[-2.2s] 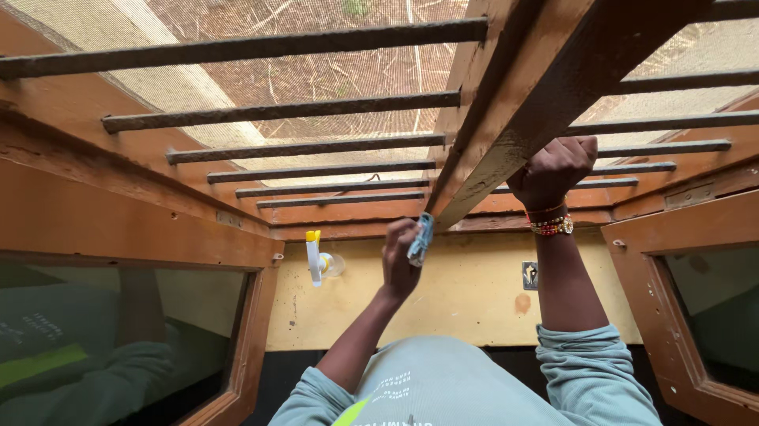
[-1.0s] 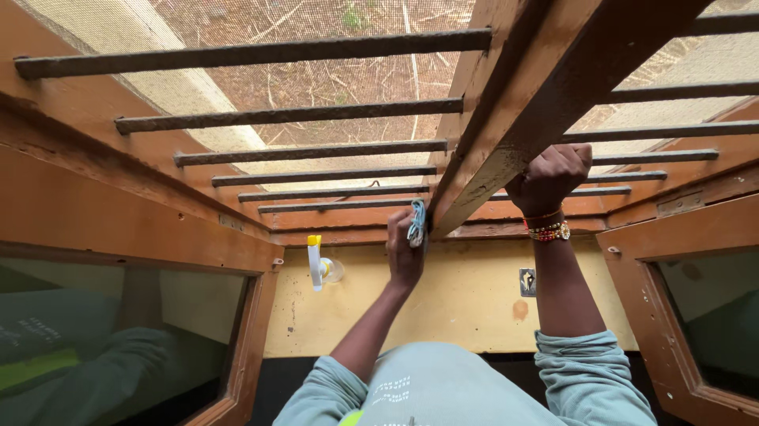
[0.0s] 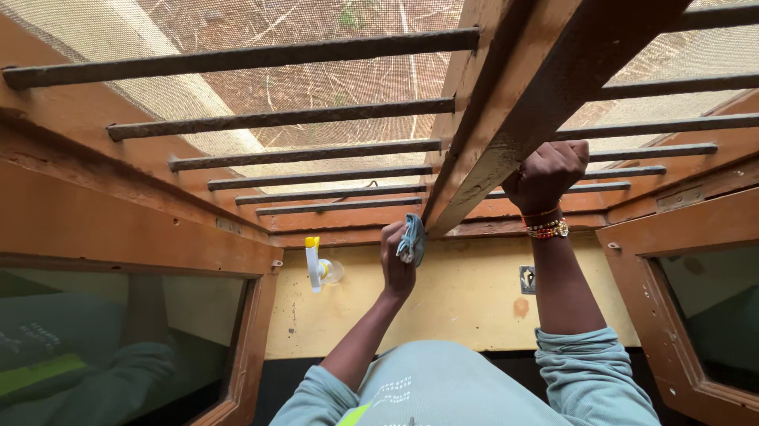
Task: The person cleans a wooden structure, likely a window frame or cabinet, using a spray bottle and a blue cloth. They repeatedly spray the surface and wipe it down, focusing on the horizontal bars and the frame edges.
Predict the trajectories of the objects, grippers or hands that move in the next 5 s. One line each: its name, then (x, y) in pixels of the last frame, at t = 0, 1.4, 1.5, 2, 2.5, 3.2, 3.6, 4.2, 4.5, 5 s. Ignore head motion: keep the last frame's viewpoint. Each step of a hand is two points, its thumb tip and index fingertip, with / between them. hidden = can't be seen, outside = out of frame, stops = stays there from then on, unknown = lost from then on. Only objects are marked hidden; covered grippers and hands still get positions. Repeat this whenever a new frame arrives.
blue cloth: (410, 239) (420, 242) (410, 228) (427, 233) (420, 204) (414, 209) (433, 234) (433, 216) (417, 227) (431, 218)
left hand: (414, 239)/(407, 225) (422, 242)/(417, 231) (414, 227)/(403, 217) (430, 236)/(425, 221) (429, 206)/(419, 194) (418, 218)/(407, 198) (434, 241)/(430, 222) (439, 215)/(431, 201) (434, 225)/(417, 217) (440, 218)/(432, 211)

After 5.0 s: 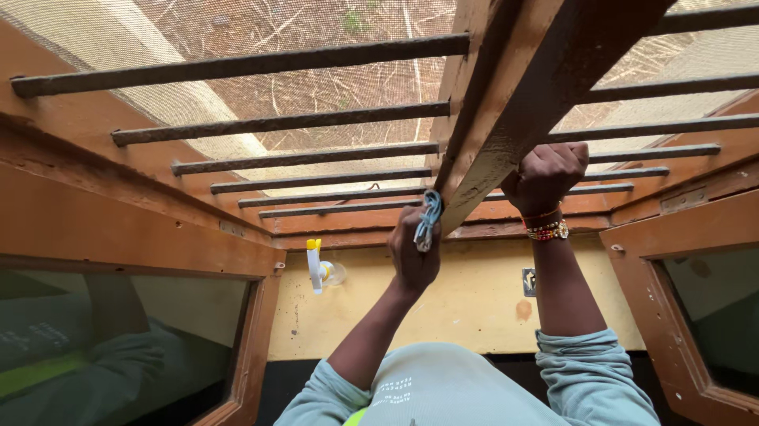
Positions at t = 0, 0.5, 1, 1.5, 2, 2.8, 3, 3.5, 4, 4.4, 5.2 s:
blue cloth: (428, 219) (420, 202) (409, 233) (420, 219) (414, 205) (413, 215) (405, 211) (427, 250) (408, 213) (423, 242) (421, 240)
left hand: (437, 219)/(429, 212) (432, 205)/(418, 198) (422, 232)/(405, 232) (433, 218)/(418, 215) (424, 206)/(406, 200) (416, 210)/(404, 206) (415, 211)/(397, 204) (434, 253)/(425, 245) (412, 209)/(400, 204) (421, 246)/(420, 233) (420, 242)/(418, 233)

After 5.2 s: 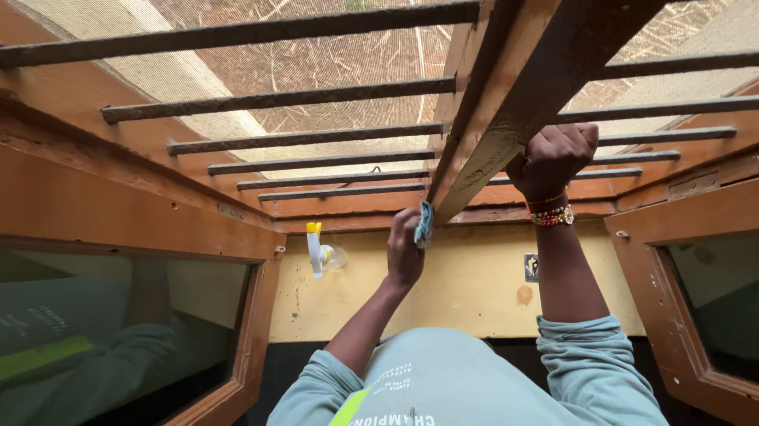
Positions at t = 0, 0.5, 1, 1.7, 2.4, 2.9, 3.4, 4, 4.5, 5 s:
blue cloth: (425, 225) (424, 211) (410, 204) (420, 200) (417, 189) (418, 221) (441, 235) (462, 212) (441, 238) (442, 227)
left hand: (423, 227)/(421, 218) (422, 218)/(420, 207) (413, 207)/(403, 199) (429, 200)/(413, 191) (430, 190)/(412, 181) (423, 221)/(413, 210) (447, 235)/(437, 224) (465, 221)/(477, 222) (440, 244)/(454, 239) (444, 239)/(458, 232)
right hand: (506, 128)/(533, 153) (510, 129)/(533, 155) (520, 130)/(524, 148) (514, 131)/(519, 150) (513, 129)/(519, 149) (516, 128)/(522, 148) (517, 130)/(522, 153) (515, 129)/(520, 146) stops

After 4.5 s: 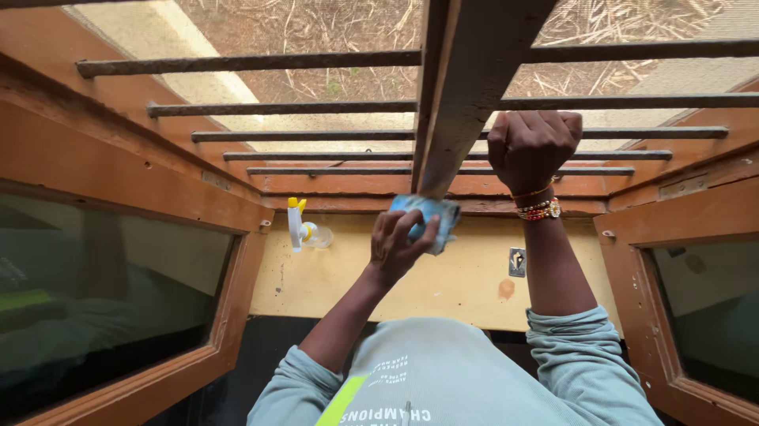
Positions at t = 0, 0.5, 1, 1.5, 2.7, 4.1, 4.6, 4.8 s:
blue cloth: (427, 221) (430, 212) (420, 197) (429, 220) (402, 197) (401, 234) (402, 222) (405, 236)
spray bottle with white and yellow head: (306, 231) (306, 231) (306, 231) (306, 231) (306, 231) (303, 233) (415, 268) (467, 294)
left hand: (425, 228)/(439, 223) (432, 224)/(446, 218) (430, 198)/(434, 201) (424, 228)/(433, 214) (408, 199)/(394, 184) (400, 228)/(391, 224) (410, 239)/(397, 228) (405, 232)/(396, 227)
right hand: (505, 113)/(508, 132) (503, 111)/(510, 135) (508, 112)/(511, 134) (510, 112)/(513, 131) (505, 113)/(510, 132) (287, 239)/(289, 196) (386, 257)/(397, 233) (441, 278)/(455, 257)

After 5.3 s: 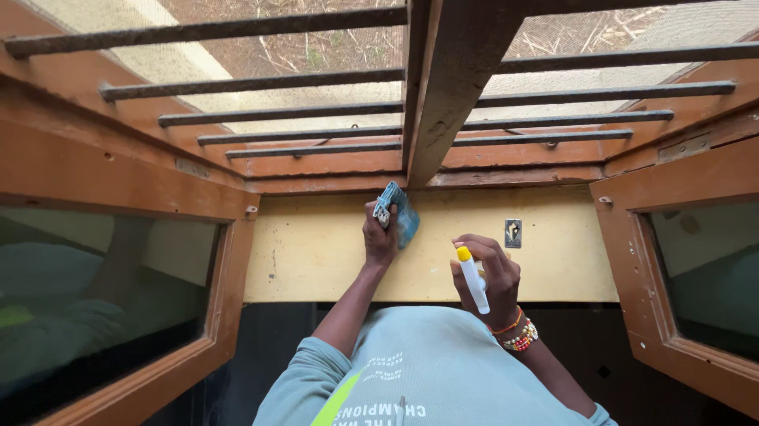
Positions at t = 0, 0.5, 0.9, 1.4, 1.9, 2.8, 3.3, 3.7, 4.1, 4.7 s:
blue cloth: (396, 213) (396, 213) (395, 213) (396, 215) (395, 214) (396, 213) (371, 212) (365, 186) (445, 123) (416, 180)
spray bottle with white and yellow head: (473, 282) (466, 275) (464, 279) (502, 298) (491, 303) (589, 244) (604, 244) stops
left hand: (394, 208)/(385, 204) (392, 208)/(384, 205) (392, 208)/(384, 206) (393, 209)/(383, 205) (393, 209)/(384, 205) (393, 209)/(385, 206) (361, 213)/(354, 211) (379, 184)/(353, 184) (480, 147)/(497, 125) (446, 193)/(453, 189)
right hand: (455, 257)/(465, 245) (448, 263)/(460, 252) (447, 264)/(458, 252) (471, 263)/(484, 251) (459, 269)/(473, 256) (596, 235)/(611, 220) (543, 277)/(575, 284) (478, 260)/(499, 257) (440, 220)/(459, 215) (563, 75)/(552, 83)

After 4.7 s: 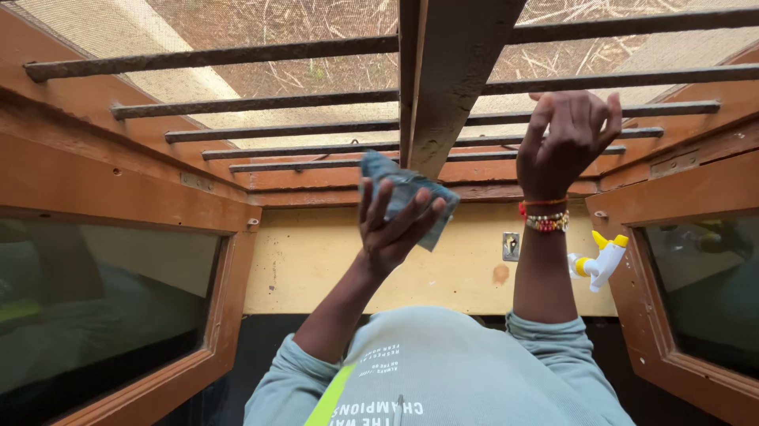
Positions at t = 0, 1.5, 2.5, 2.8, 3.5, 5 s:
blue cloth: (409, 196) (394, 205) (403, 195) (392, 197) (399, 193) (415, 131)
left hand: (439, 209)/(444, 205) (403, 221)/(425, 207) (398, 206)/(395, 173) (391, 199)/(385, 176) (419, 198)/(430, 195) (473, 162)/(488, 151)

